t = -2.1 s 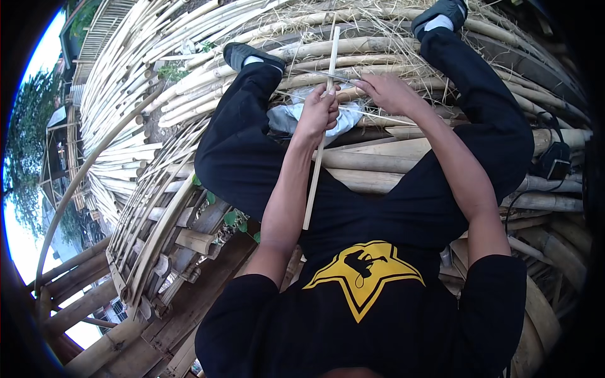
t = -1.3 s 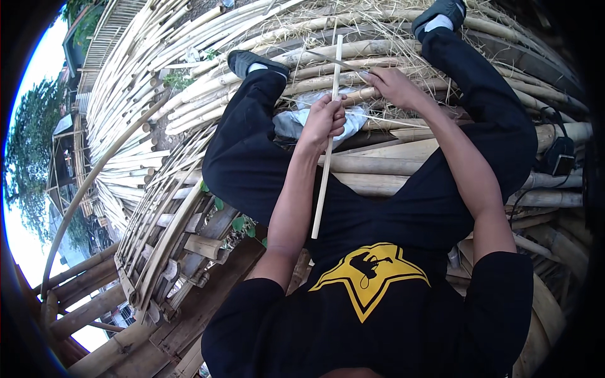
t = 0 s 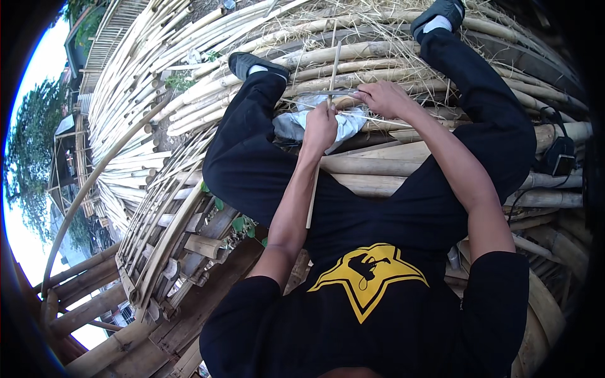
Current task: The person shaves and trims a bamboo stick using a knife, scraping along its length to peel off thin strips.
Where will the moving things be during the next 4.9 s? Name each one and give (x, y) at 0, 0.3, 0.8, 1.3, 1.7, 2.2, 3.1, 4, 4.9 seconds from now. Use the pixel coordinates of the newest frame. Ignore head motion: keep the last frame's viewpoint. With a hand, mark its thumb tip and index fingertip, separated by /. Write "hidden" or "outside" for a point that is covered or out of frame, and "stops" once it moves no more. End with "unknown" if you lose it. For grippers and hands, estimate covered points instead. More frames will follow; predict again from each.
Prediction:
thin flat bamboo stick: (324, 132) (323, 126) (322, 123) (315, 134) (330, 128) (337, 136) (343, 153) (336, 142) (328, 138)
knife with black handle: (348, 91) (346, 84) (346, 82) (406, 50) (349, 59) (355, 87) (366, 107) (359, 91) (359, 80)
left hand: (333, 106)/(331, 114) (331, 101)/(331, 109) (332, 96)/(332, 104) (325, 112)/(328, 120) (339, 99)/(347, 103) (344, 95)/(351, 98) (357, 112)/(359, 120) (343, 98)/(352, 105) (334, 93)/(343, 99)
right hand: (355, 94)/(364, 96) (358, 86)/(366, 87) (358, 83)/(364, 84) (415, 56)/(421, 67) (360, 64)/(373, 73) (366, 88)/(380, 92) (381, 109)/(391, 112) (374, 95)/(383, 98) (372, 83)/(380, 86)

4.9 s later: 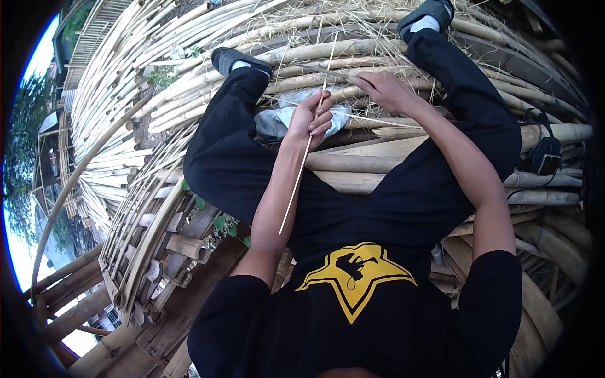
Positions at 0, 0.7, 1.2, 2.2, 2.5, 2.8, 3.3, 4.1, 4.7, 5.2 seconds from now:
thin flat bamboo stick: (311, 134) (313, 139) (314, 134) (308, 133) (318, 131) (318, 127) (314, 134) (262, 94) (349, 48) (342, 37)
knife with black handle: (344, 77) (342, 91) (376, 51) (384, 40) (347, 59) (340, 80) (402, 43) (366, 60) (364, 66) (367, 71)
left hand: (318, 89)/(327, 95) (320, 93)/(327, 99) (319, 89)/(329, 97) (315, 92)/(323, 99) (325, 91)/(333, 96) (326, 89)/(334, 89) (323, 101)/(334, 100) (294, 76)/(337, 81) (367, 119)/(370, 110) (343, 92)/(350, 102)
right hand: (358, 79)/(365, 83) (355, 95)/(363, 97) (380, 54)/(386, 63) (392, 44)/(399, 55) (358, 68)/(368, 73) (353, 86)/(366, 90) (405, 44)/(414, 54) (357, 78)/(365, 83) (358, 70)/(349, 87) (359, 65)/(356, 86)

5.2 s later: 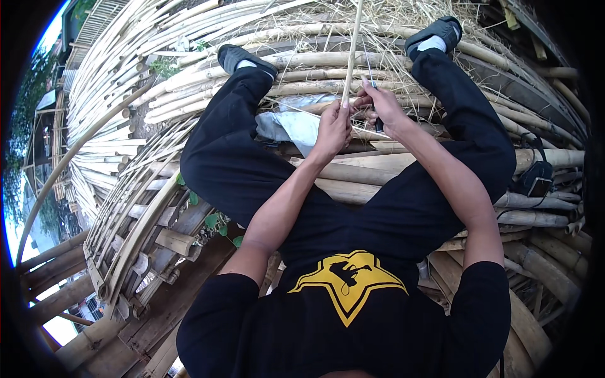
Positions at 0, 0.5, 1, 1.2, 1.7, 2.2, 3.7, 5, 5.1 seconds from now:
thin flat bamboo stick: (353, 49) (344, 47) (346, 49) (349, 58) (345, 56) (349, 52) (362, 61) (355, 61) (355, 77)
knife with black handle: (372, 85) (345, 93) (345, 94) (362, 85) (350, 89) (347, 92) (365, 86) (377, 68) (366, 76)
left hand: (347, 103)/(352, 113) (343, 102)/(351, 103) (336, 101)/(342, 105) (337, 106)/(344, 113) (334, 103)/(339, 111) (334, 103)/(340, 112) (342, 102)/(340, 120) (337, 106)/(337, 122) (337, 114)/(347, 116)
right hand: (365, 78)/(360, 98) (359, 98)/(368, 102) (358, 98)/(368, 103) (371, 89)/(380, 95) (360, 96)/(369, 102) (358, 96)/(370, 104) (373, 94)/(383, 99) (378, 82)/(386, 85) (370, 88)/(376, 85)

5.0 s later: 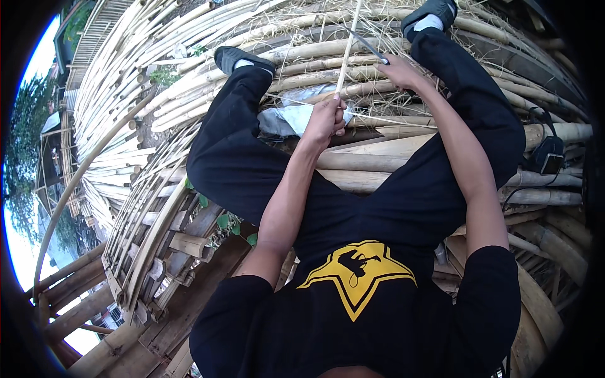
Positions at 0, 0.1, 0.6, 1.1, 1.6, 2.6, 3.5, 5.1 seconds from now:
thin flat bamboo stick: (349, 47) (352, 63) (319, 76) (312, 87) (309, 89) (320, 81) (327, 86) (301, 93)
knife with black handle: (374, 52) (363, 61) (378, 63) (355, 68) (339, 92) (346, 87) (348, 75) (353, 60)
left hand: (336, 95)/(338, 111) (338, 103)/(348, 104) (315, 88)/(325, 85) (300, 87)/(310, 94) (302, 85)/(305, 96) (317, 76)/(316, 87) (325, 79)/(317, 82) (281, 85)/(290, 90)
right hand: (377, 66)/(385, 69) (369, 73)/(375, 70) (371, 68)/(379, 67) (361, 83)/(369, 79) (349, 103)/(353, 97) (351, 100)/(356, 95) (355, 91)/(361, 90) (356, 77)/(368, 85)

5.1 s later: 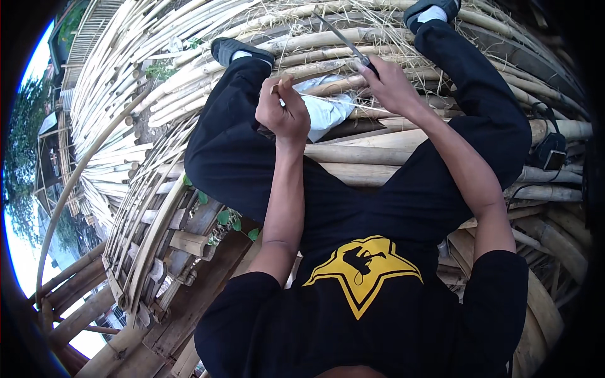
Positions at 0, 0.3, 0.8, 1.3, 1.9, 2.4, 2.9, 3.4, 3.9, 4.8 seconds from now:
thin flat bamboo stick: (302, 85) (301, 85) (303, 80) (304, 79) (305, 83) (307, 85) (310, 84) (301, 85) (318, 81) (324, 94)
knife with black handle: (355, 51) (344, 51) (330, 82) (331, 69) (336, 72) (348, 80) (349, 81) (338, 75) (346, 80) (337, 89)
left hand: (281, 77)/(291, 81) (286, 77)/(291, 81) (293, 75)/(297, 78) (292, 74)/(297, 76) (292, 76)/(298, 80) (299, 82)/(302, 84) (299, 83)/(304, 86) (286, 79)/(292, 84) (310, 76)/(312, 83) (315, 92)/(317, 86)
right hand: (359, 68)/(370, 76) (352, 71)/(363, 78) (341, 89)/(349, 91) (341, 88)/(350, 85) (348, 86)/(358, 86) (359, 88)/(368, 88) (360, 88)/(367, 86) (350, 90)/(358, 89) (359, 89)/(368, 87) (349, 101)/(356, 98)

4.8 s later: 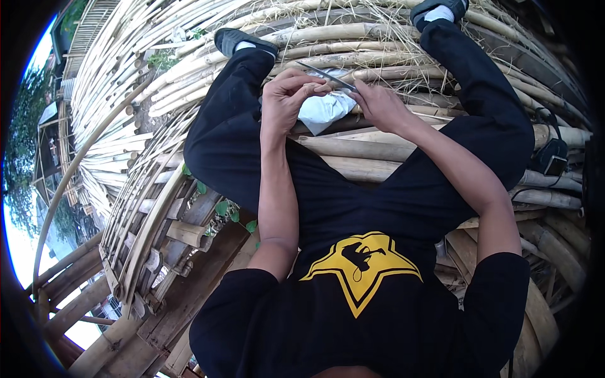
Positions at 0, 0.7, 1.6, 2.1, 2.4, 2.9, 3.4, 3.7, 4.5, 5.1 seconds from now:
thin flat bamboo stick: (329, 87) (324, 78) (295, 68) (346, 50) (385, 35) (376, 18) (336, 62) (332, 65) (331, 81) (319, 91)
knife with black handle: (342, 83) (367, 86) (380, 57) (420, 25) (409, 11) (404, 2) (344, 60) (346, 61) (343, 76) (390, 35)
left hand: (320, 85)/(322, 78) (313, 75)/(315, 74) (211, 93)/(237, 83) (242, 68)/(229, 68) (355, 75)/(350, 69) (348, 65)/(353, 69) (337, 64)/(344, 69) (335, 67)/(344, 72) (334, 77)/(342, 83) (320, 92)/(328, 96)
right hand: (353, 96)/(361, 94) (370, 95)/(378, 96) (371, 54)/(370, 77) (400, 26)/(401, 35) (390, 20)/(394, 28) (404, 14)/(401, 24) (359, 68)/(370, 68) (359, 65)/(368, 67) (353, 78)/(359, 81) (397, 42)/(403, 54)

